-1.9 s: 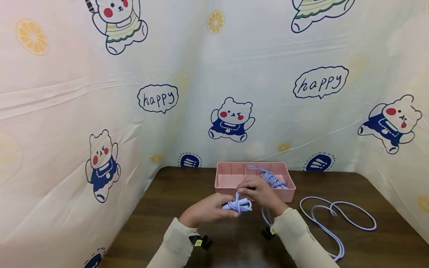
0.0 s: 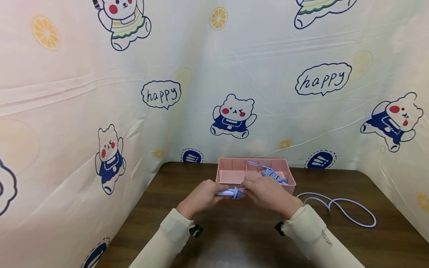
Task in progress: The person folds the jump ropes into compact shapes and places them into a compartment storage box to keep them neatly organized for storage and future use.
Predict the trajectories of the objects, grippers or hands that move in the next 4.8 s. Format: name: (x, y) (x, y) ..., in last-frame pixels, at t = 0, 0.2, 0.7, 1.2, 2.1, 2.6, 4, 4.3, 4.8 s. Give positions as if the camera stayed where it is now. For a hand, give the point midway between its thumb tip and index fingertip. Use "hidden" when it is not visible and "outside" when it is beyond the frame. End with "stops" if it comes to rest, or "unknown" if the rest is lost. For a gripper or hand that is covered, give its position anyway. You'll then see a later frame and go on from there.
light purple jump rope: (235, 194) (237, 196) (235, 186) (227, 177) (227, 178) (230, 195) (235, 191) (235, 182) (235, 181)
left hand: (223, 196) (226, 199) (226, 192) (218, 186) (218, 184) (224, 197) (223, 195) (222, 187) (221, 186)
right hand: (235, 193) (233, 188) (231, 184) (221, 188) (220, 208) (226, 193) (230, 196) (224, 204) (222, 208)

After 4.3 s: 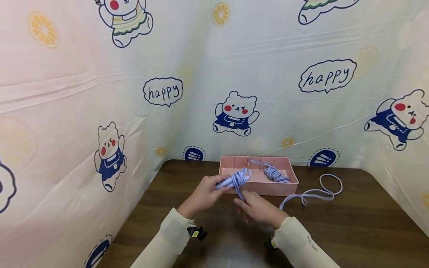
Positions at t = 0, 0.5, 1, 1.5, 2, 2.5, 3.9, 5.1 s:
light purple jump rope: (239, 180) (238, 179) (233, 175) (235, 177) (244, 198) (247, 204) (241, 184) (240, 180)
left hand: (226, 185) (225, 184) (220, 179) (223, 182) (230, 201) (231, 206) (228, 188) (227, 183)
right hand: (228, 202) (226, 205) (230, 209) (233, 209) (239, 192) (239, 179) (233, 200) (231, 209)

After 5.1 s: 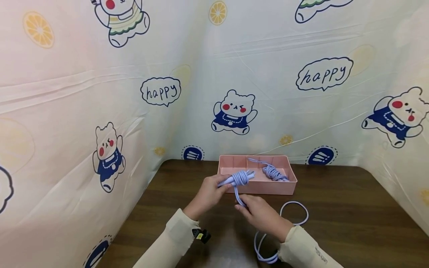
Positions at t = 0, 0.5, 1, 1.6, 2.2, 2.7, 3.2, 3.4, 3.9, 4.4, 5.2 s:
light purple jump rope: (239, 179) (231, 164) (238, 176) (247, 202) (248, 213) (244, 201) (245, 186) (242, 180) (225, 160) (234, 169) (247, 189)
left hand: (226, 181) (218, 169) (225, 179) (234, 203) (233, 212) (230, 202) (229, 189) (226, 185) (210, 166) (219, 173) (233, 188)
right hand: (230, 207) (234, 197) (234, 196) (239, 189) (239, 191) (234, 197) (226, 209) (224, 212) (226, 216) (228, 211) (240, 165)

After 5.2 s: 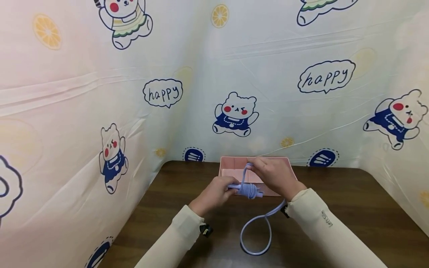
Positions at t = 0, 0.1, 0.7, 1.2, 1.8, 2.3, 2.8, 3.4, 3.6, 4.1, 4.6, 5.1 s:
light purple jump rope: (247, 191) (250, 194) (252, 199) (245, 179) (240, 169) (234, 163) (242, 168) (253, 204) (255, 215) (253, 209) (245, 187) (240, 179)
pink compartment storage box: (258, 176) (258, 176) (258, 176) (258, 176) (256, 179) (254, 182) stops
left hand: (234, 189) (235, 192) (237, 198) (229, 182) (223, 172) (219, 168) (227, 173) (236, 201) (238, 210) (234, 202) (224, 185) (224, 178)
right hand: (241, 167) (241, 165) (244, 165) (240, 187) (235, 205) (250, 184) (247, 194) (252, 184) (248, 188) (250, 187) (248, 199) (235, 214)

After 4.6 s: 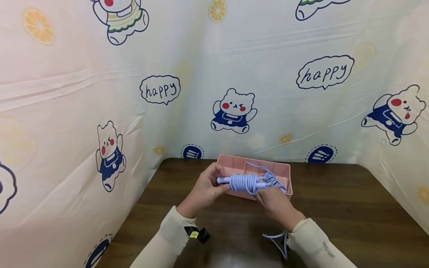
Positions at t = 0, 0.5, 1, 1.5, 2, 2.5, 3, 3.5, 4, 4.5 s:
light purple jump rope: (243, 184) (239, 177) (235, 176) (247, 198) (249, 204) (244, 187) (234, 176) (237, 186) (242, 208) (238, 198)
left hand: (223, 182) (222, 176) (220, 175) (233, 193) (234, 199) (228, 184) (219, 175) (222, 183) (228, 202) (223, 194)
right hand: (247, 196) (233, 211) (236, 208) (245, 186) (245, 179) (241, 191) (234, 202) (237, 200) (239, 200) (234, 196)

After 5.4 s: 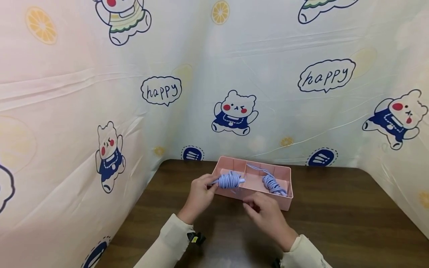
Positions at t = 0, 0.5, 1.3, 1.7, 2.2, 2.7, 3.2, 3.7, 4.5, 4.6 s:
light purple jump rope: (229, 181) (237, 192) (232, 183) (229, 179) (246, 207) (248, 212) (245, 195) (238, 181) (252, 210) (252, 212)
left hand: (214, 181) (219, 187) (215, 181) (214, 179) (232, 202) (230, 202) (225, 190) (219, 182) (234, 199) (233, 201)
right hand: (236, 202) (243, 189) (220, 224) (228, 222) (239, 187) (245, 176) (238, 193) (230, 214) (238, 192) (239, 191)

